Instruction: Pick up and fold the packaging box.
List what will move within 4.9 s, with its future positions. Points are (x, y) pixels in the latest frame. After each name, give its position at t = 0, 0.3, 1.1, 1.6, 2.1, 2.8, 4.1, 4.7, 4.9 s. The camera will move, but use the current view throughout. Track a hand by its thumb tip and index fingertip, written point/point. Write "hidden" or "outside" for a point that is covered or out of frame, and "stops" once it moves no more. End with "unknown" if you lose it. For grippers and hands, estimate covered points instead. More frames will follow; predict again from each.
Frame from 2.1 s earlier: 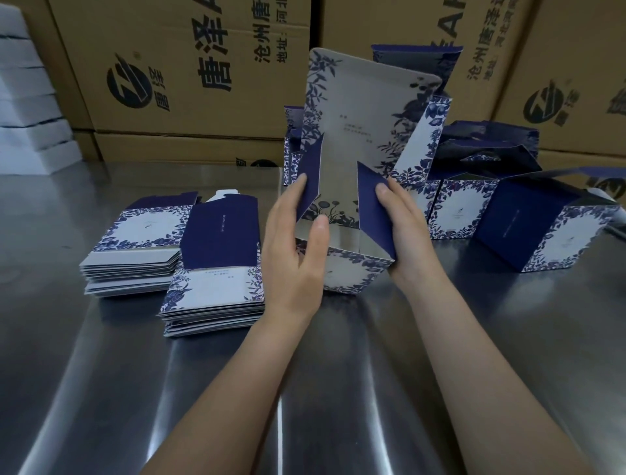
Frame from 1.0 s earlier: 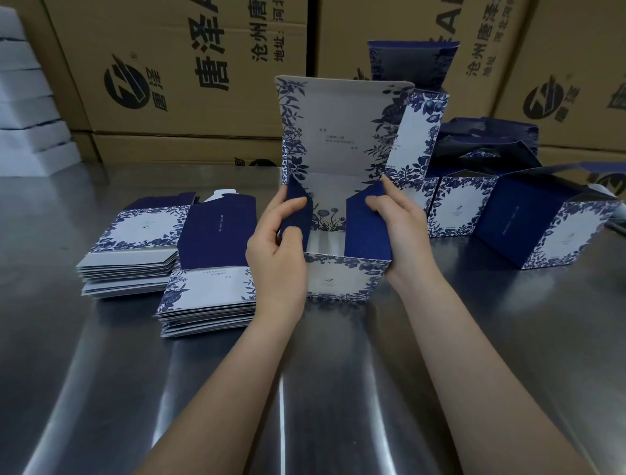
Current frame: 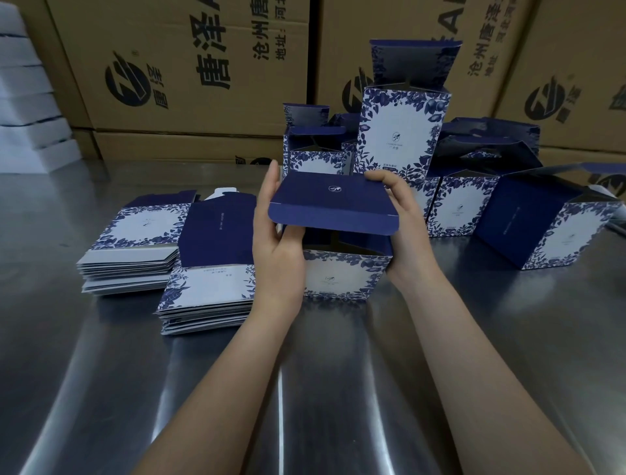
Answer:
navy and white floral packaging box: (337, 240) (340, 240) (333, 241) (328, 239) stops
left hand: (300, 204)/(276, 165) (296, 221)/(300, 184) (292, 212)/(288, 189) (307, 212)/(314, 199) (309, 221)/(311, 207) (321, 220)/(322, 212) (303, 220)/(302, 207) (300, 220)/(300, 212) (300, 220)/(301, 214)
right hand: (369, 189)/(365, 177) (372, 187)/(367, 171) (372, 196)/(364, 183) (349, 214)/(349, 199) (348, 219)/(351, 207) (338, 220)/(342, 208) (356, 219)/(356, 210) (359, 219)/(362, 211) (358, 219)/(361, 212)

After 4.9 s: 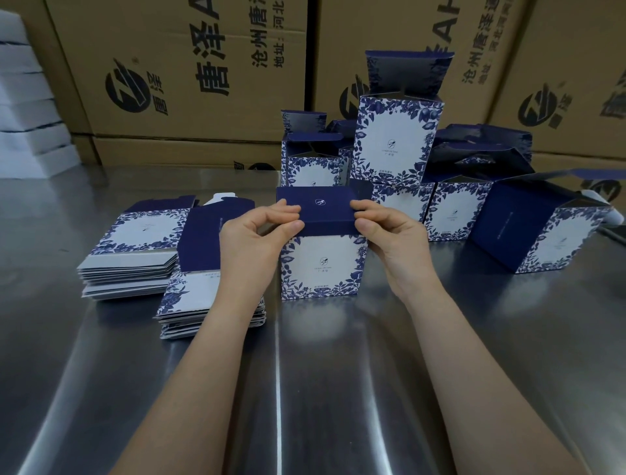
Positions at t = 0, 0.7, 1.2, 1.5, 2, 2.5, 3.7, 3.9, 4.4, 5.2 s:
navy and white floral packaging box: (322, 243) (323, 242) (323, 242) (322, 242) (318, 241) (310, 211) (303, 187) (300, 184) (300, 182) (311, 184)
left hand: (298, 226)/(298, 219) (318, 221)/(321, 218) (325, 221)/(326, 218) (308, 224)/(307, 210) (298, 223)/(299, 209) (277, 229)/(285, 195) (315, 269)/(329, 271) (315, 272)/(330, 274) (314, 272)/(330, 273) (275, 268)/(247, 243)
right hand: (355, 224)/(357, 218) (339, 227)/(342, 217) (331, 223)/(335, 216) (341, 225)/(342, 211) (348, 220)/(346, 213) (310, 237)/(306, 203) (303, 203)/(299, 170) (302, 199)/(297, 166) (305, 199)/(298, 169) (301, 263)/(291, 231)

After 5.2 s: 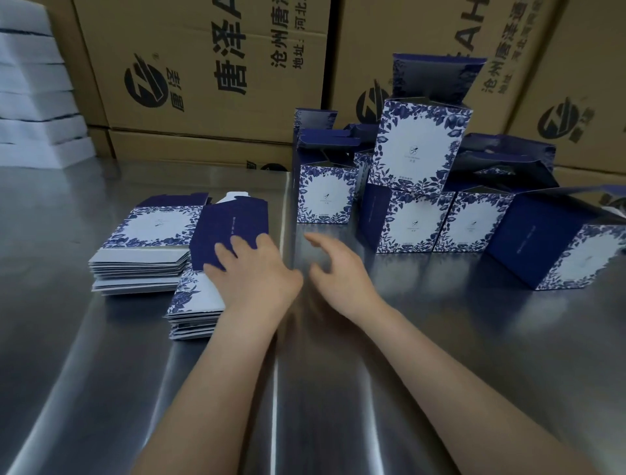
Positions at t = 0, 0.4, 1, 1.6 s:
navy and white floral packaging box: (198, 238) (209, 240) (241, 248) (283, 258)
left hand: (288, 271)/(260, 244) (281, 279)/(270, 255) (323, 279)/(305, 259) (279, 210)/(284, 200)
right hand: (314, 267)/(305, 234) (325, 272)/(309, 252) (310, 263)/(304, 250) (330, 272)/(316, 248)

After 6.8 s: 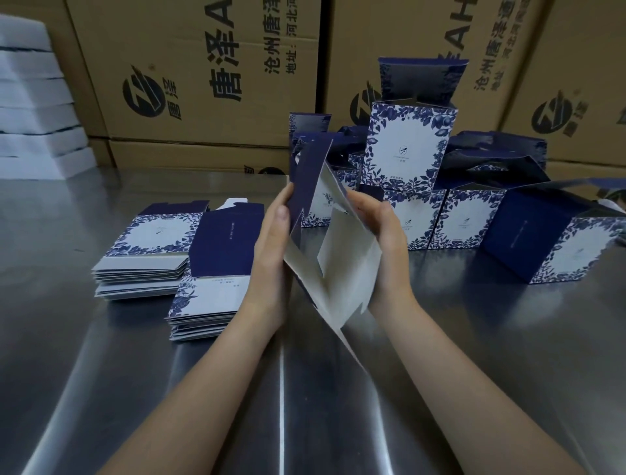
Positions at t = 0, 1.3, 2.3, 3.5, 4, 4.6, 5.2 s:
navy and white floral packaging box: (331, 240) (313, 203) (324, 204) (323, 206) (336, 205) (337, 206) (348, 216)
left hand: (288, 204)/(298, 187) (278, 207)/(295, 202) (272, 202)/(297, 195) (270, 207)/(288, 197) (289, 204)/(292, 190) (293, 212)/(286, 193) (313, 224)/(295, 170)
right hand: (375, 203)/(345, 197) (386, 202)/(368, 187) (377, 212)/(367, 203) (373, 205)/(371, 189) (386, 203)/(389, 186) (376, 215)/(385, 190) (384, 208)/(383, 170)

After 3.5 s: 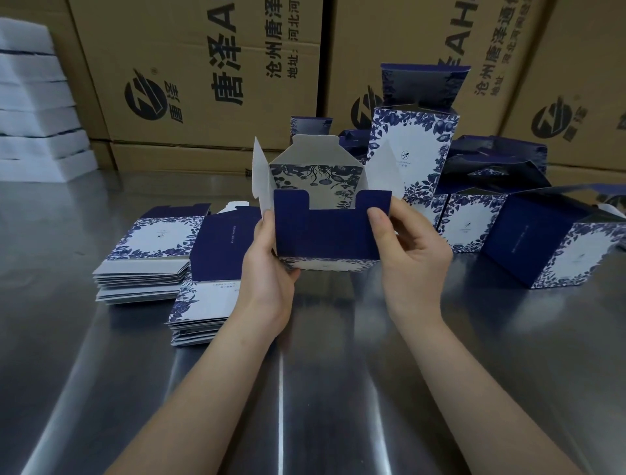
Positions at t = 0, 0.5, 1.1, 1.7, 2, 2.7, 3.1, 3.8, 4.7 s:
navy and white floral packaging box: (326, 211) (339, 210) (340, 211) (351, 221) (356, 224) (347, 223) (344, 223) (344, 225) (343, 233)
left hand: (273, 211)/(291, 202) (292, 209)/(294, 194) (295, 217)/(289, 198) (316, 229)/(298, 176) (325, 235)/(333, 183) (322, 236)/(325, 195) (340, 243)/(322, 190) (331, 244)/(318, 192) (304, 235)/(306, 196)
right hand: (376, 210)/(374, 195) (389, 209)/(392, 192) (378, 220)/(387, 195) (388, 214)/(386, 176) (397, 208)/(396, 168) (408, 223)/(394, 177) (399, 220)/(394, 178) (384, 214)/(397, 174) (365, 225)/(387, 190)

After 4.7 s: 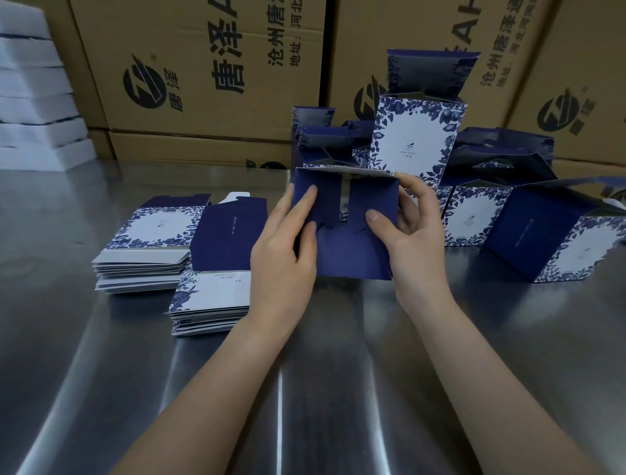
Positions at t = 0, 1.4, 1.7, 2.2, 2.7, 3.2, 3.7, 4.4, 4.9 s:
navy and white floral packaging box: (346, 223) (335, 240) (333, 244) (336, 227) stops
left hand: (307, 225)/(309, 185) (281, 197)/(286, 196) (278, 199)/(285, 207) (287, 212)/(283, 179) (290, 219)/(286, 180) (291, 214)/(283, 185) (292, 216)/(286, 190) (301, 220)/(288, 169) (317, 224)/(305, 181)
right hand: (369, 215)/(392, 180) (385, 204)/(385, 188) (385, 206)/(383, 192) (381, 211)/(387, 181) (381, 215)/(388, 178) (380, 216)/(404, 164) (381, 217)/(392, 167) (381, 216)/(372, 183) (344, 228)/(375, 176)

